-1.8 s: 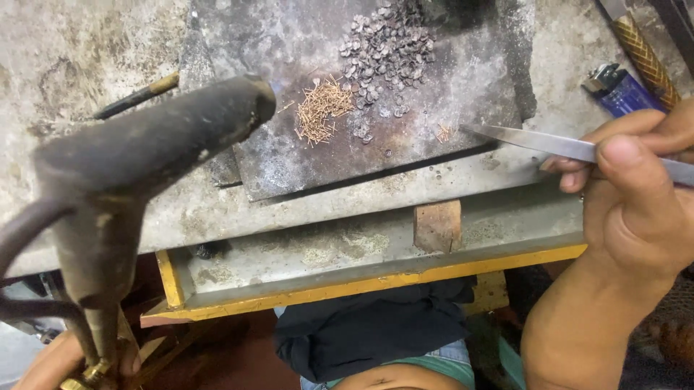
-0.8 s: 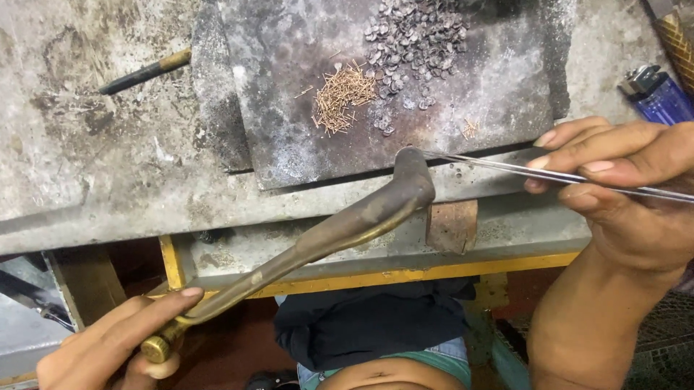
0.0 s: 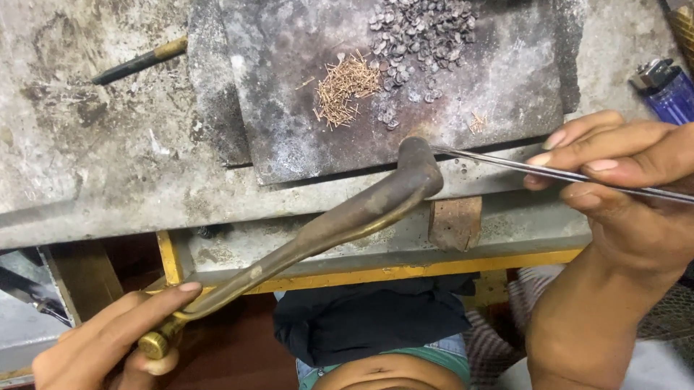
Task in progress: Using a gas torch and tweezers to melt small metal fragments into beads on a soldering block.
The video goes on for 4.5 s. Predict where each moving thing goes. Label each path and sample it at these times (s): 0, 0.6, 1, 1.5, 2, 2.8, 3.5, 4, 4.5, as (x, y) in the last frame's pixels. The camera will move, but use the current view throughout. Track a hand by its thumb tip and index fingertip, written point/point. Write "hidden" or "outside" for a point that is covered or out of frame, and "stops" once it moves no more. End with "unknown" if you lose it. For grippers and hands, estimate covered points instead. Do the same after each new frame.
brass gas torch: (306, 241) (306, 241) (307, 241) (307, 240) (301, 245) (261, 240) (213, 207) (191, 204) (186, 160)
long steel tweezers: (569, 177) (569, 178) (566, 178) (567, 179) (564, 180) (565, 182) outside (657, 133) (634, 146)
left hand: (144, 327)/(193, 286) (152, 333)/(193, 286) (152, 330)/(195, 285) (143, 325)/(198, 284) (149, 339)/(197, 290) (121, 351)/(161, 291) (125, 348)/(145, 283) (121, 355)/(128, 285) (148, 270)/(172, 271)
right hand: (572, 190)/(602, 174) (572, 192)/(600, 174) (571, 192)/(596, 173) (571, 195)/(596, 175) (569, 194)/(596, 175) (567, 197)/(596, 178) outside (635, 130)/(667, 129) (586, 139)/(629, 128)

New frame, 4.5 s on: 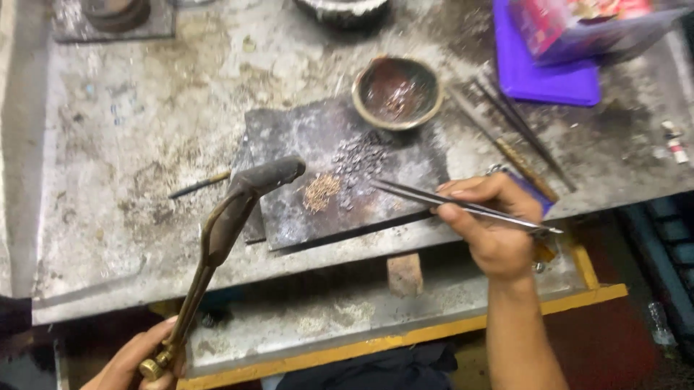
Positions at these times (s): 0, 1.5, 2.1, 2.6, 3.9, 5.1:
brass gas torch: (214, 249) (227, 244) (234, 253) (266, 280) (299, 268) (237, 267)
long steel tweezers: (466, 207) (458, 218) (463, 211) (464, 201) (502, 205) (509, 220)
tiny metal piece: hidden (355, 202) (355, 202) (358, 223) hidden hidden
left hand: (168, 340)/(187, 343) (167, 364)/(176, 323) (170, 362)/(181, 324) (181, 372)/(195, 339) (201, 370)/(217, 323) (172, 363)/(187, 331)
right hand: (444, 206)/(462, 199) (436, 221)/(455, 217) (435, 218)/(450, 210) (435, 187)/(462, 208) (493, 197)/(508, 201) (492, 207)/(511, 215)

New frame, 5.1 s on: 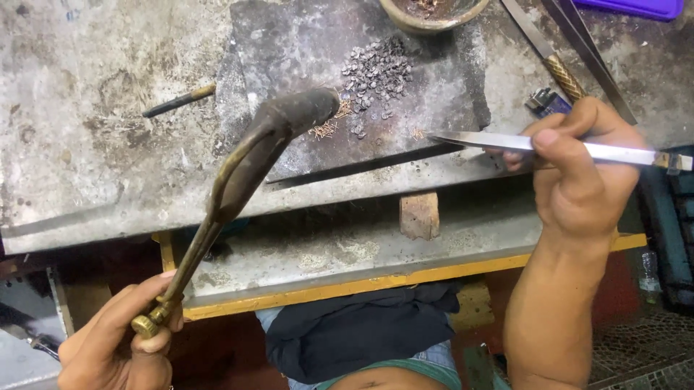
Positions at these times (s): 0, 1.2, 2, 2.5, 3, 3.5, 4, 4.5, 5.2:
brass gas torch: (224, 200) (220, 207) (290, 221) (305, 210) (309, 211) (296, 216) (302, 215) (302, 220) (305, 215)
long steel tweezers: (558, 147) (518, 61) (512, 153) (513, 160) (513, 160) (511, 162) stops
left hand: (155, 307)/(170, 272) (153, 314)/(168, 276) (180, 324)/(196, 275) (191, 315)/(207, 263) (190, 317)/(208, 263) (180, 315)/(196, 269) (187, 314)/(203, 265) (184, 318)/(202, 270) (188, 313)/(207, 264)
right hand: (539, 130)/(561, 141) (506, 43)/(506, 72) (492, 156)/(515, 148) (490, 163)/(509, 158) (493, 162)/(505, 159) (492, 167)/(503, 160) (492, 166)/(507, 153) stops

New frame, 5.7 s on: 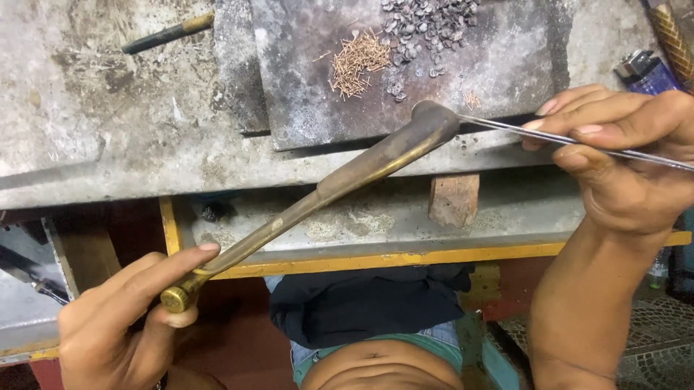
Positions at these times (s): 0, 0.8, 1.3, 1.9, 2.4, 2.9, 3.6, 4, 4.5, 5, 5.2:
brass gas torch: (322, 192) (275, 189) (250, 179) (214, 164) (218, 162) (227, 167) (303, 195) (327, 184) (330, 183) (318, 189) (276, 183)
long steel tweezers: (580, 143) (572, 143) (581, 142) outside (675, 107) (602, 129) (596, 150) (606, 154) (604, 156) (625, 146) (661, 127)
tiny metal piece: hidden hidden hidden hidden hidden (439, 70) (432, 109) hidden hidden hidden hidden
left hand: (183, 306)/(205, 242) (153, 282)/(172, 252) (130, 279)/(158, 253) (126, 297)/(149, 254) (148, 306)/(160, 241) (125, 291)/(158, 252) (172, 333)/(193, 264) (195, 313)/(216, 246) (198, 312)/(216, 245) (187, 316)/(203, 247) (159, 307)/(180, 257)
right hand: (563, 149)/(597, 137) (558, 152)/(588, 136) (553, 145)/(583, 139) outside (642, 92)/(659, 99) (554, 133)/(595, 119) (550, 154)/(586, 142) (550, 156)/(591, 144) (544, 160)/(584, 144) (581, 146)/(619, 135) (639, 105)/(672, 123)

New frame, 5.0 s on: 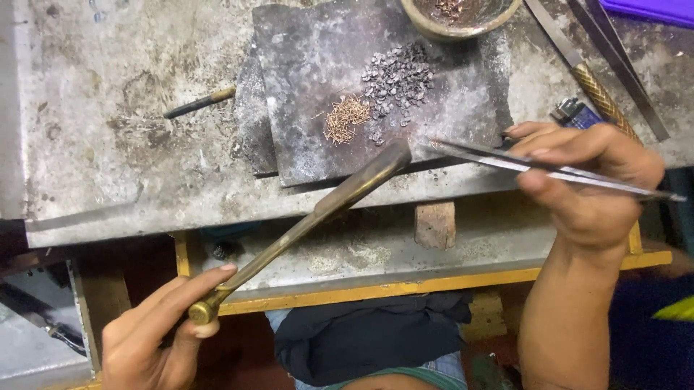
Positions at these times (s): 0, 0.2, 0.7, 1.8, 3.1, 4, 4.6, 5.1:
brass gas torch: (316, 216) (281, 212) (268, 211) (265, 215) (282, 219) (326, 222) stops
long steel tweezers: (553, 170) (580, 155) (578, 151) (581, 133) (538, 180) stops
left hand: (208, 322)/(221, 267) (185, 315)/(202, 275) (173, 312)/(197, 275) (180, 315)/(194, 279) (192, 318)/(204, 276) (212, 318)/(230, 266) stops
right hand: (522, 172)/(548, 162) (559, 140)/(588, 152) (548, 134)/(577, 147) (547, 120)/(583, 127) (517, 179)/(544, 178) (510, 185)/(540, 181) stops

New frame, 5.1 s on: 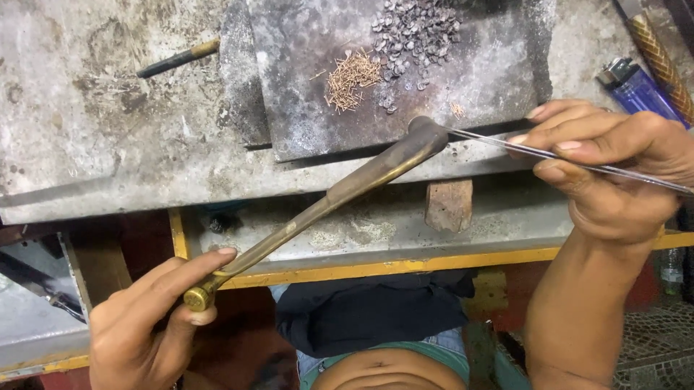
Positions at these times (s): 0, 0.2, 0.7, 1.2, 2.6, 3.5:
brass gas torch: (330, 200) (330, 199) (328, 199) (331, 200) (292, 194) (297, 197)
long steel tweezers: (573, 161) (572, 160) (571, 162) (571, 163) (562, 159) (557, 156)
left hand: (203, 308)/(222, 249) (202, 306)/(223, 249) (200, 306)/(222, 248) (201, 307)/(223, 247) (182, 304)/(198, 250) (186, 312)/(199, 252)

